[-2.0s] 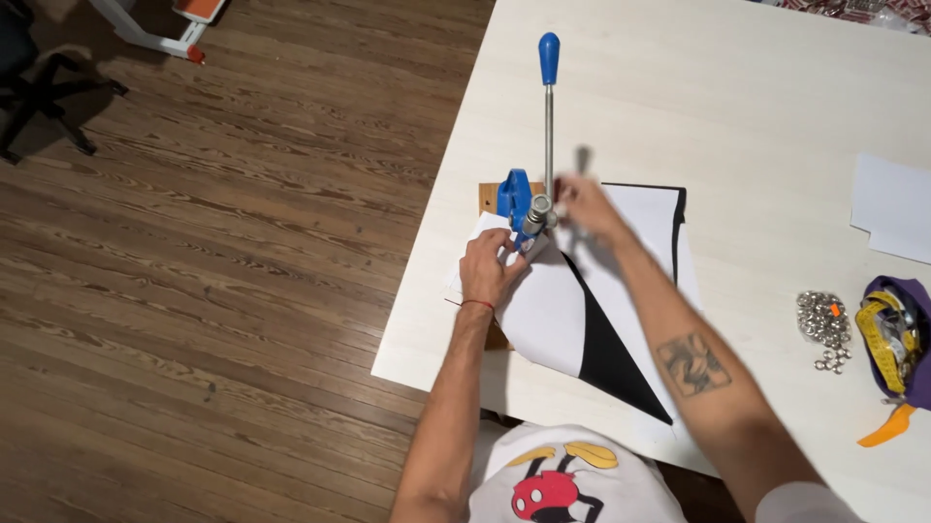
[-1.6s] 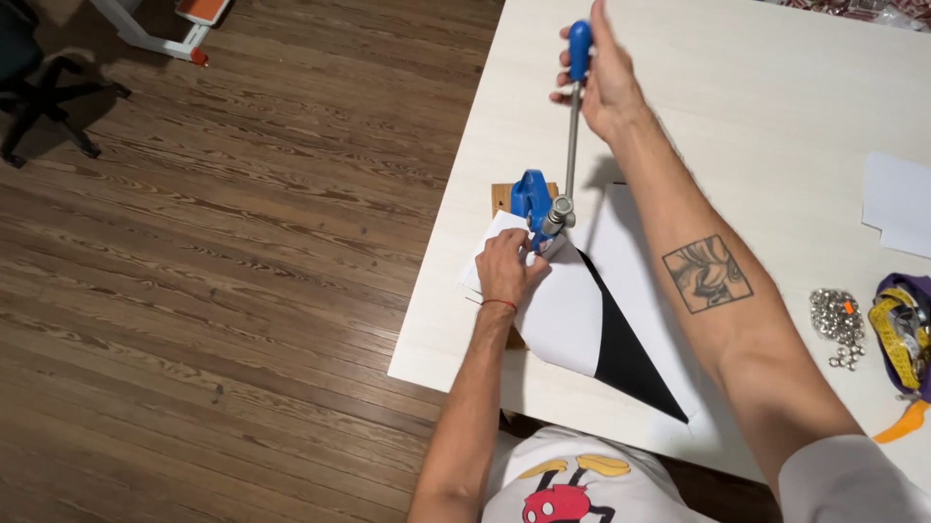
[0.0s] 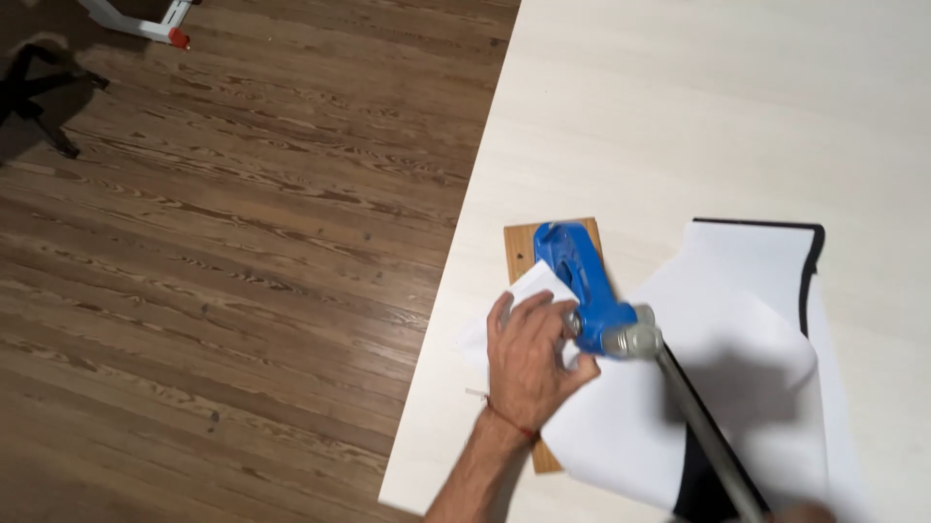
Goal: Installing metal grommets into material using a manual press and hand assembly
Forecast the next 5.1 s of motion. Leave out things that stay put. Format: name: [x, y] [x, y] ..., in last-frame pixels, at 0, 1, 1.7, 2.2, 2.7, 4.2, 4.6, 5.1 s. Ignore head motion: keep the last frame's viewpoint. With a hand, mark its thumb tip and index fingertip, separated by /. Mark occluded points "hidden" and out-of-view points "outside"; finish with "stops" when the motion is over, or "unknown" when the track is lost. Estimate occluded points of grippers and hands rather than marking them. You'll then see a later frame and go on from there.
metal press lever with blue grip: [727, 465] [638, 164] stops
white and black fabric piece: [626, 414] [619, 449] outside outside outside outside outside outside
left hand: [588, 348]/[570, 340] [486, 357]/[490, 363] outside outside outside outside outside outside
right hand: outside [624, 385]/[619, 386] outside/[905, 500] outside outside outside outside outside

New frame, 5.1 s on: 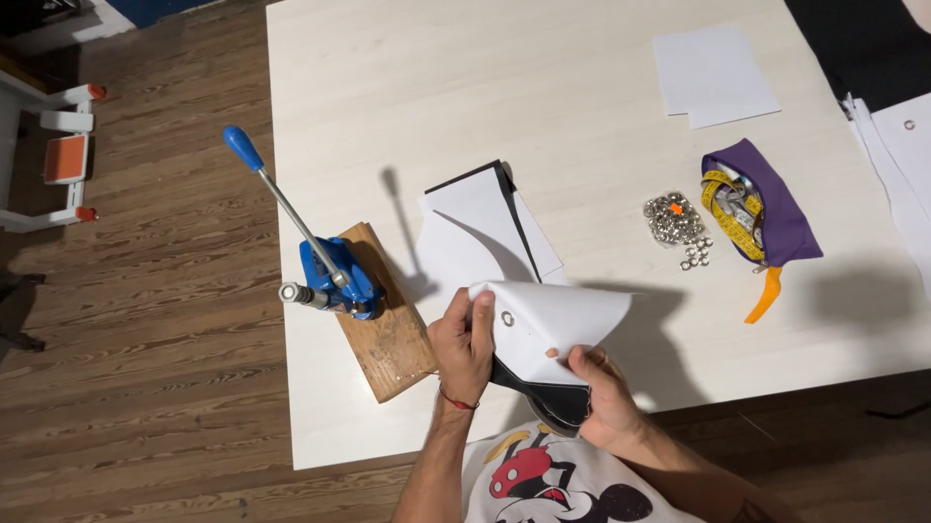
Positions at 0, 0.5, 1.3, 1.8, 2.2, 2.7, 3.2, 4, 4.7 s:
white and black fabric piece: [550, 337] [536, 333] [492, 325] [496, 323] [492, 324] stops
silver metal grommet: hidden hidden hidden hidden hidden hidden [676, 252] [535, 315] [530, 329]
left hand: [484, 297]/[485, 321] [470, 295]/[485, 303] [455, 327]/[444, 309] [463, 327]/[451, 314] [457, 330]/[448, 317] [451, 324]/[442, 310] [452, 325]/[444, 310] [468, 334]/[465, 314] [478, 350]/[480, 324]
right hand: [574, 352]/[555, 356] [561, 329]/[552, 333] [717, 244]/[710, 226] [643, 224]/[661, 193] [640, 212]/[665, 181] [658, 269]/[648, 255] [673, 254]/[672, 246] [535, 312]/[540, 303] [532, 336]/[540, 327]

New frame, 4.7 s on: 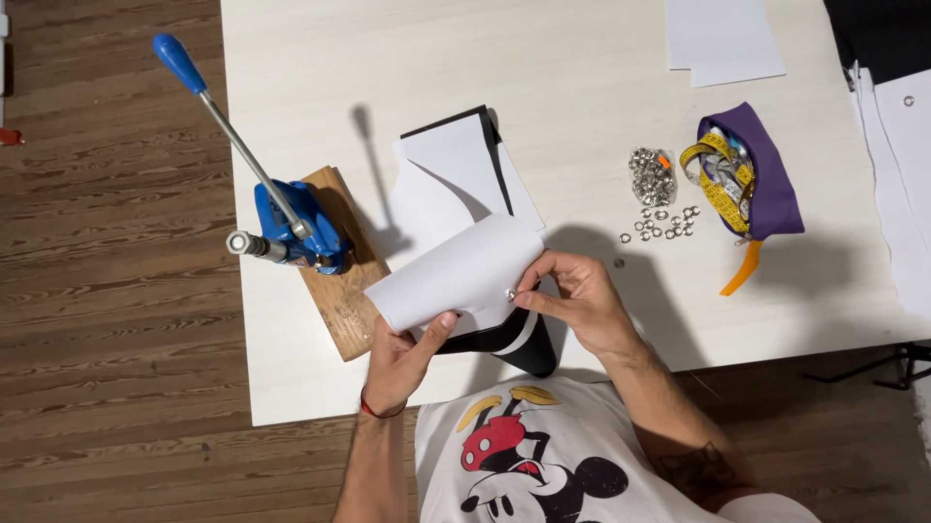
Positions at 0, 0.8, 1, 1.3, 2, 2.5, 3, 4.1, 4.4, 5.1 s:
white and black fabric piece: [465, 288] [460, 311] [482, 343] [494, 270] [484, 326] [489, 358] [487, 366] [495, 383] [501, 384] [501, 403]
silver metal grommet: [511, 293] hidden hidden hidden [503, 352] [519, 390] [515, 407] [536, 459] [546, 465] [547, 456]
left hand: [453, 313]/[457, 286] [421, 386]/[416, 343] [264, 520]/[415, 363] [504, 378]/[521, 307] [494, 372]/[490, 376] [502, 403]/[497, 406] [500, 443]/[503, 432] [503, 469]/[517, 465] [518, 478]/[506, 480] [515, 455]/[521, 469]
right hand: [512, 301]/[521, 291] [515, 331]/[520, 271] [522, 322]/[516, 313] [519, 315]/[536, 316] [550, 400]/[596, 418] [600, 402]/[554, 389] [611, 411]/[537, 402] [608, 450]/[570, 434] [629, 416]/[586, 448] [601, 425]/[576, 448]

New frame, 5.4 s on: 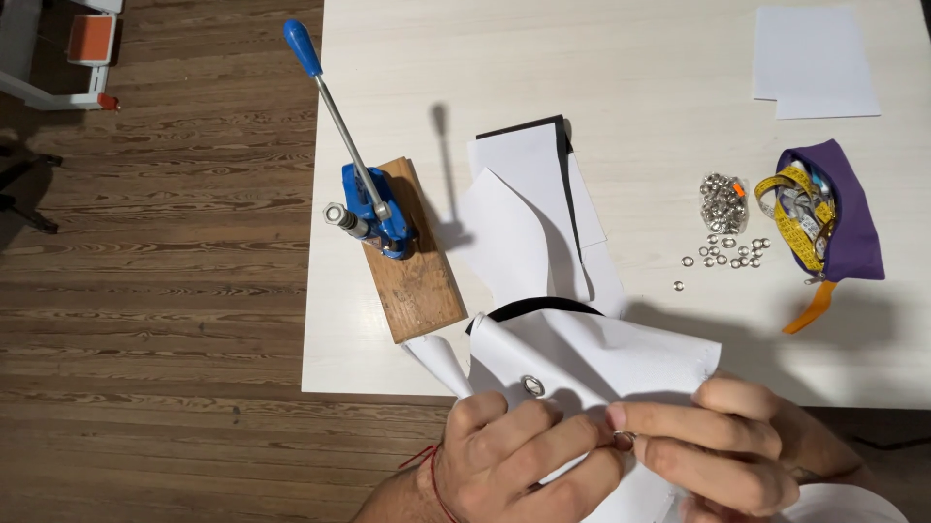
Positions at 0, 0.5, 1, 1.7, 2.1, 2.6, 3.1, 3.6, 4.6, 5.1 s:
white and black fabric piece: [579, 381] [582, 391] [561, 377] [543, 362] [540, 367] [540, 369] [538, 353] [531, 310] [526, 304] [532, 317]
silver metal grommet: [623, 442] [627, 462] [594, 445] [576, 423] [562, 417] [564, 413] [564, 397] [523, 335] [518, 339] [527, 349]
silver ring washer: hidden hidden hidden hidden hidden hidden hidden hidden [706, 254] [691, 226]
left hand: [594, 456]/[616, 449] [608, 458]/[588, 473] [575, 454]/[586, 452] [565, 430]/[556, 446] [560, 419]/[552, 439] [554, 417]/[546, 433] [548, 423]/[544, 419] [528, 335]/[515, 347] [514, 338]/[514, 356] [524, 358]/[528, 367]
right hand: [696, 491]/[656, 448] [706, 463]/[659, 460] [662, 489]/[621, 446] [581, 400]/[573, 393] [602, 412]/[590, 421] [587, 413]/[582, 421] [593, 418]/[581, 411] [653, 348]/[648, 305] [695, 259]/[701, 255] [689, 232]/[691, 227]

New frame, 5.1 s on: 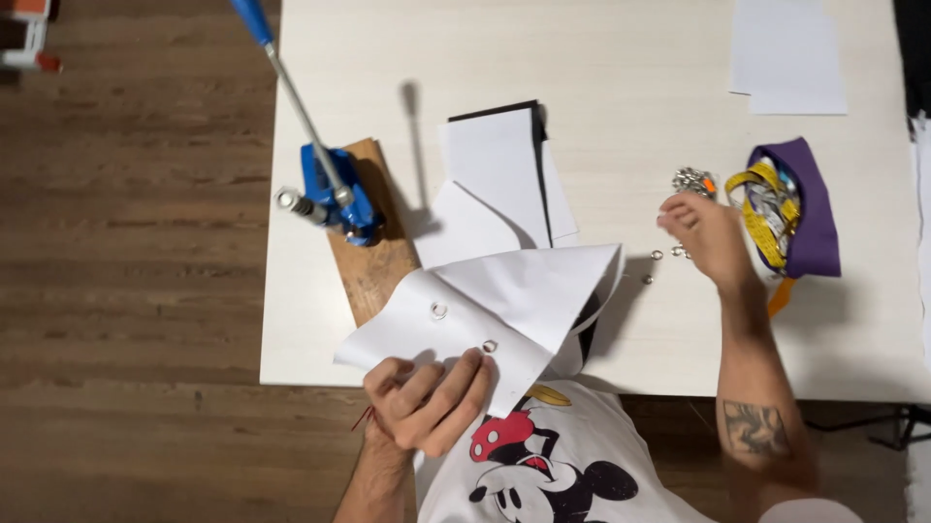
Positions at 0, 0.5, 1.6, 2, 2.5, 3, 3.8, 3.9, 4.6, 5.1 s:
white and black fabric piece: [495, 312] [464, 324] [465, 328] [462, 328] [460, 325] [477, 321] stops
silver metal grommet: [489, 346] [495, 357] [491, 362] [496, 358] [484, 357] [477, 359] [474, 357] [476, 362] [479, 373] [485, 370]
silver ring washer: [662, 216] [505, 353] [499, 356] [500, 356] [484, 357] [477, 359] [474, 357] [476, 362] [479, 373] [485, 370]
left hand: [485, 355]/[490, 364] [480, 382]/[491, 380] [486, 388]/[486, 387] [483, 387]/[489, 385] [477, 360]/[475, 384] [473, 360]/[469, 378] [473, 367]/[471, 381] [475, 368]/[473, 381] [465, 377]/[473, 391] [469, 379]/[477, 389]
right hand: [659, 222]/[662, 217] [514, 353]/[508, 351] [510, 359]/[486, 348] [508, 368]/[493, 354] [518, 377]/[485, 345] [486, 355]/[482, 348] [484, 356]/[482, 346] [488, 361]/[483, 350] [499, 369]/[490, 373] [505, 364]/[501, 370]

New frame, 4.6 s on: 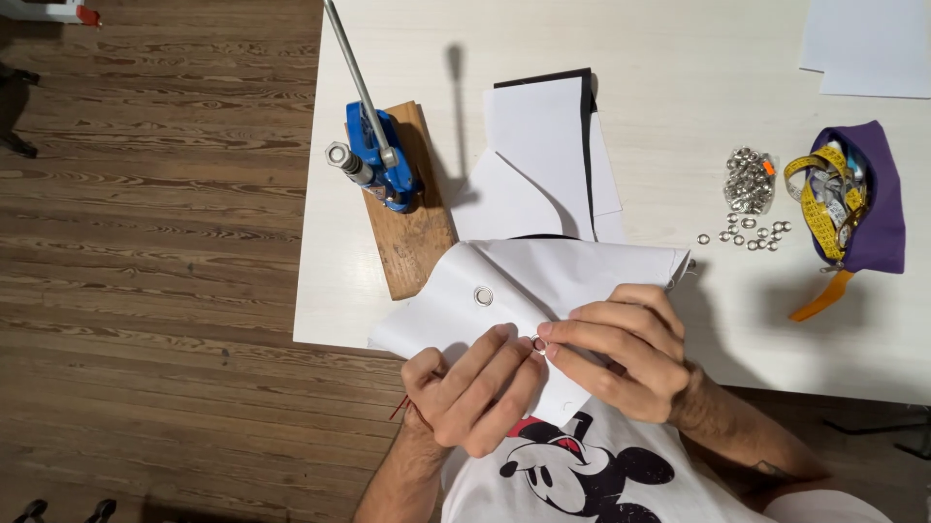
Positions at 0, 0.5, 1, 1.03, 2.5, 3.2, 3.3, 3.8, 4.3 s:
white and black fabric piece: [531, 301] [532, 295] [524, 291] [520, 290] [464, 279] [458, 272] [468, 277] [441, 268] [430, 257]
silver metal grommet: [538, 344] [545, 342] [537, 329] [531, 329] hidden [414, 246] [412, 243] [400, 231] hidden
silver ring washer: [538, 344] [545, 342] [537, 329] [531, 329] hidden [414, 246] [412, 243] [400, 231] hidden
left hand: [526, 347]/[530, 363] [531, 350]/[536, 361] [532, 334]/[533, 344] [526, 334]/[529, 342] [403, 248]/[408, 251] [410, 256]/[413, 261] [420, 264]/[422, 268] [397, 243]/[402, 242] [379, 210]/[386, 207]
right hand: [559, 342]/[549, 346] [565, 338]/[560, 344] [564, 348]/[551, 334] [550, 368]/[548, 337] [426, 205]/[425, 196] [458, 206]/[443, 188] [468, 216]/[451, 189] [431, 162]/[426, 158] [399, 128]/[408, 126]

